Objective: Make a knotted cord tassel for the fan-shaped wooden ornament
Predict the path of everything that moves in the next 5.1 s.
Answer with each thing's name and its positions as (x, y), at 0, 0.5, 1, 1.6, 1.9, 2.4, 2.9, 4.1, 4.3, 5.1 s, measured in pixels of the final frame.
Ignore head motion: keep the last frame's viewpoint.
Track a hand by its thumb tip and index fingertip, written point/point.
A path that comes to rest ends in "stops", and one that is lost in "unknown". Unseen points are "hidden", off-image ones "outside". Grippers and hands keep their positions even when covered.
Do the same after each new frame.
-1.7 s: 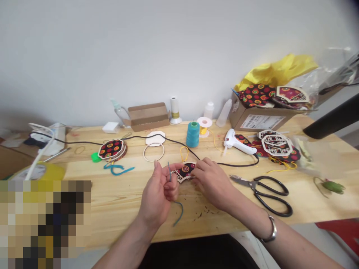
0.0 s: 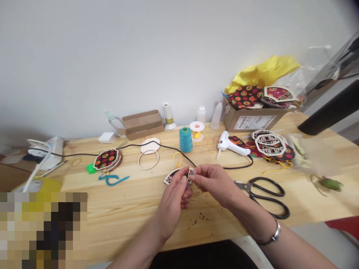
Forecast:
teal cord bundle: (188, 186) (185, 196) (181, 207) (185, 202) (184, 202) (184, 203) (181, 199) (205, 160) (212, 149) (186, 177)
left hand: (185, 176)/(190, 168) (195, 183)/(196, 186) (189, 175)/(192, 178) (190, 172)/(192, 174) (187, 172)/(190, 173) (188, 172)/(191, 173) (187, 173)/(189, 169) (196, 155)/(204, 162) (193, 139)/(200, 144) (145, 150)/(147, 136)
right hand: (189, 176)/(193, 183) (191, 176)/(196, 183) (196, 168)/(195, 164) (193, 176)/(195, 167) (192, 177)/(192, 167) (191, 176)/(191, 166) (196, 170)/(194, 165) (223, 155)/(226, 164) (241, 154)/(245, 164) (196, 180)/(201, 186)

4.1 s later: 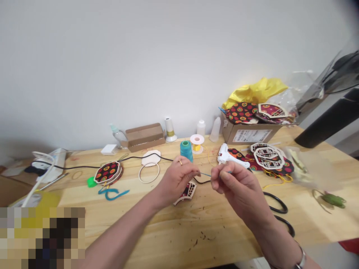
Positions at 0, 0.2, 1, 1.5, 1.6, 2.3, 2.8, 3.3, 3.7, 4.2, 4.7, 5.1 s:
teal cord bundle: (206, 175) (212, 164) (187, 192) (188, 212) (188, 220) (183, 242) (184, 243) (201, 234) (216, 238) (208, 244) (182, 268) (185, 261)
black-handled scissors: (273, 211) (273, 211) (273, 211) (273, 211) (273, 211) (273, 211) (273, 211) (273, 211) (273, 211) (273, 211) (273, 211) (259, 209)
left hand: (197, 170)/(205, 177) (194, 154)/(201, 158) (148, 164)/(150, 150) (189, 207)/(197, 215) (189, 206)/(195, 213) (185, 200)/(187, 203) (185, 198)/(188, 202) (207, 198)/(212, 207) (222, 193)/(231, 202) (206, 204)/(212, 211) (182, 208)/(188, 212) (189, 208)/(195, 215)
right hand: (222, 172)/(225, 180) (240, 171)/(244, 181) (198, 195)/(202, 202) (198, 235)/(193, 245) (197, 242)/(192, 252) outside outside (210, 202)/(200, 203) (219, 189)/(220, 194) (209, 170)/(213, 179) (205, 113)/(205, 118) (274, 212)/(257, 198)

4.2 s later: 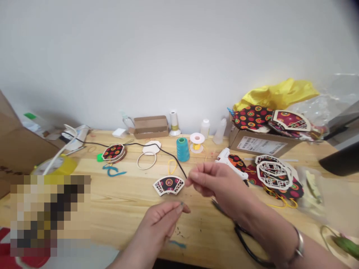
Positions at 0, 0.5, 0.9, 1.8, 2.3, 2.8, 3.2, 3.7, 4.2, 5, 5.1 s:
teal cord bundle: (173, 241) (142, 253) (150, 248) (151, 249) (152, 243) (151, 242) (147, 234) (150, 234) (152, 238) (155, 242) (155, 242)
black-handled scissors: (242, 236) (242, 236) (243, 225) (208, 251) (197, 236) (196, 233) (248, 249) (264, 231) stops
left hand: (182, 204)/(189, 212) (158, 202)/(163, 207) (167, 203)/(172, 211) (167, 208)/(175, 215) (169, 209)/(175, 219) (169, 208)/(173, 219) (158, 190)/(169, 192) (143, 185)/(175, 187) (146, 194)/(175, 190) (171, 213)/(174, 208) (171, 213)/(175, 213)
right hand: (188, 173)/(190, 183) (199, 114)/(198, 119) (259, 233)/(245, 214) outside/(207, 266) (187, 247)/(199, 250) (186, 247)/(197, 253) (252, 256)/(253, 256) (225, 218)/(222, 211) (162, 210)/(163, 213) (174, 206)/(174, 214) (175, 207)/(175, 217)

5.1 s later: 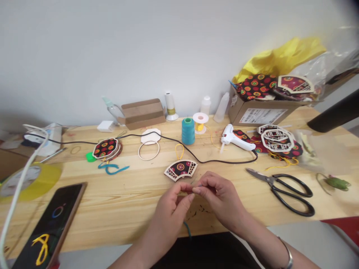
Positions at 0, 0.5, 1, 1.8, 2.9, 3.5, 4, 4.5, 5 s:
teal cord bundle: (186, 223) (176, 218) (168, 215) (176, 210) (190, 205) (188, 205) (189, 206) (187, 204) (191, 206)
left hand: (193, 193)/(196, 192) (185, 191)/(186, 198) (171, 182)/(172, 188) (182, 176)/(184, 182) (194, 172)/(195, 177) (193, 173)/(192, 179) (195, 175)/(195, 181) (191, 171)/(193, 173) (200, 178)/(199, 183)
right hand: (196, 187)/(199, 195) (214, 171)/(215, 178) (191, 186)/(189, 188) (202, 172)/(201, 178) (197, 182)/(191, 184) (197, 180)/(194, 172) (199, 187)/(190, 180) (194, 191)/(193, 197) (199, 174)/(201, 180)

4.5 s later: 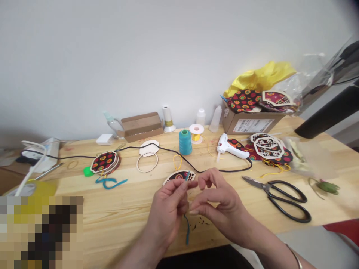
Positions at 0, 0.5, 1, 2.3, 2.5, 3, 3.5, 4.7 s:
teal cord bundle: (186, 216) (191, 218) (190, 220) (190, 219) (190, 217) (191, 222) (190, 223) (204, 204)
left hand: (189, 182)/(191, 184) (198, 189)/(198, 194) (198, 190)/(197, 196) (197, 191)/(197, 198) (197, 192)/(196, 200) (199, 194)/(197, 208) (200, 200)/(206, 203) (205, 203)/(215, 220)
right hand: (193, 202)/(192, 208) (197, 184)/(199, 190) (206, 172)/(197, 179) (195, 184)/(198, 188) (196, 181)/(196, 186) (197, 196)/(191, 189) (204, 186)/(207, 192) (214, 228)/(209, 239)

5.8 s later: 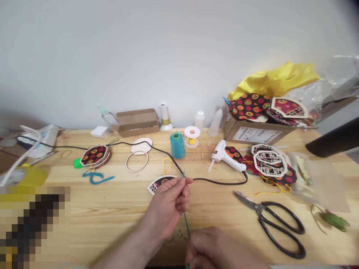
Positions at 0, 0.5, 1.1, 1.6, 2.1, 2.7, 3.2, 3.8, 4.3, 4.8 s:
teal cord bundle: (186, 217) (184, 231) (172, 245) (163, 255) (158, 244) (156, 242) (151, 239) (156, 242) (158, 242) (162, 245)
black-handled scissors: (268, 217) (268, 217) (267, 215) (272, 231) (203, 235) (184, 228) (249, 230) (256, 229) stops
left hand: (189, 178)/(191, 182) (184, 186)/(186, 190) (173, 200)/(175, 203) (167, 206)/(171, 208) (163, 204)/(172, 207) (164, 207)/(170, 213) (149, 191)/(162, 193) (137, 206)/(174, 187) (155, 209)/(175, 191) (173, 220)/(179, 222)
right hand: (196, 262)/outside (202, 263)/outside (276, 222)/(269, 207) (278, 235)/(270, 223) (197, 247)/(208, 236) (186, 230)/(190, 239) (254, 231)/(254, 229) (173, 221)/(173, 205) (164, 215)/(170, 225) (166, 214)/(171, 223)

